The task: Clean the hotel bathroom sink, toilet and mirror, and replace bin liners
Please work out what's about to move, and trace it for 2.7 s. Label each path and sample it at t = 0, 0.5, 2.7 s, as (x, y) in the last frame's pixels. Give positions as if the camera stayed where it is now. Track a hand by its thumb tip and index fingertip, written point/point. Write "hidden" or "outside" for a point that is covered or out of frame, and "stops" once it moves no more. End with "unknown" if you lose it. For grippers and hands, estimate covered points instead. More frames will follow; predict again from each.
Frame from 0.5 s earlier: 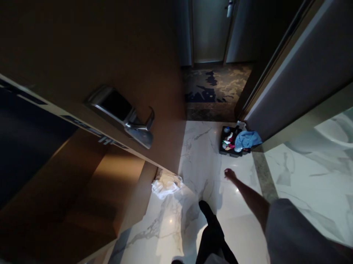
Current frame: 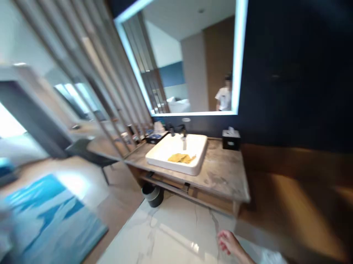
yellow cleaning cloth: (181, 158) (181, 158) (164, 158)
right hand: (217, 243)/(216, 245) (174, 151)/(175, 149) (161, 150)/(161, 149)

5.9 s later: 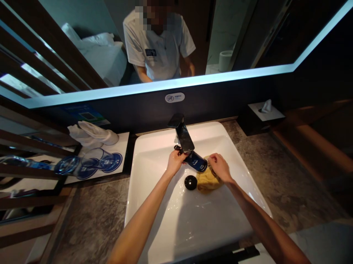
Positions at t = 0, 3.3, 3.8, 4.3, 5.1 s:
yellow cleaning cloth: (208, 179) (215, 189) stops
dark soap pump bottle: (194, 161) (154, 129) stops
blue-based drinking glass: (105, 160) (188, 161) (188, 161) stops
left hand: (189, 151)/(187, 153) (195, 149)/(192, 150) (185, 154)/(187, 158) (182, 152)/(186, 160) (184, 152)/(188, 154)
right hand: (209, 160)/(210, 158) (188, 154)/(189, 156) (183, 169)/(183, 168) (184, 159)/(184, 160) (191, 162)/(187, 158)

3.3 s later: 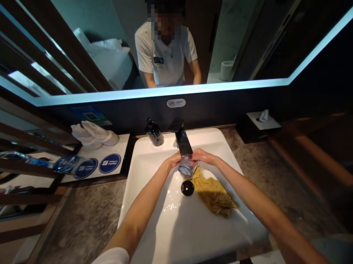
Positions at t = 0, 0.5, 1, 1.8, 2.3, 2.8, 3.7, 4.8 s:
yellow cleaning cloth: (215, 194) (215, 194) (215, 194) (215, 194) (203, 183) (178, 179) (206, 179) (178, 176)
blue-based drinking glass: (186, 167) (186, 168) (183, 167) (184, 165) (158, 181) (79, 235) (72, 243) (72, 243)
blue-based drinking glass: (72, 165) (72, 165) (72, 165) (72, 165) (72, 165) (72, 165) (172, 168) (102, 203)
left hand: (194, 155)/(191, 156) (184, 160)/(185, 164) (180, 157)/(184, 166) (183, 158)/(186, 160) (156, 188)/(154, 177) (77, 236)/(80, 223) (171, 165)/(167, 161) (108, 202)/(105, 193)
right hand: (187, 160)/(188, 162) (181, 174)/(181, 174) (182, 165)/(182, 166) (189, 168)/(185, 164) (207, 169)/(207, 168) (162, 175)/(163, 173) (210, 165)/(213, 166) (193, 143)/(191, 141)

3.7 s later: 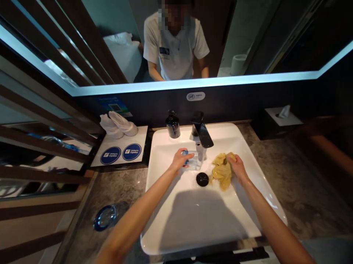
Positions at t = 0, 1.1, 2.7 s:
yellow cleaning cloth: (222, 170) (196, 166) (210, 158)
blue-based drinking glass: (190, 158) (127, 185) (128, 187)
left hand: (190, 155)/(185, 151) (132, 185)/(128, 177) (200, 151)/(202, 152)
right hand: (227, 156)/(229, 159) (211, 135)/(209, 133) (215, 150)/(215, 153)

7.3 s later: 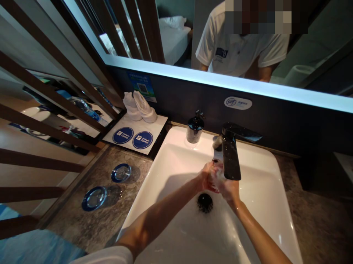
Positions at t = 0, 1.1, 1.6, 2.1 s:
left hand: (215, 163)/(220, 171) outside outside unknown

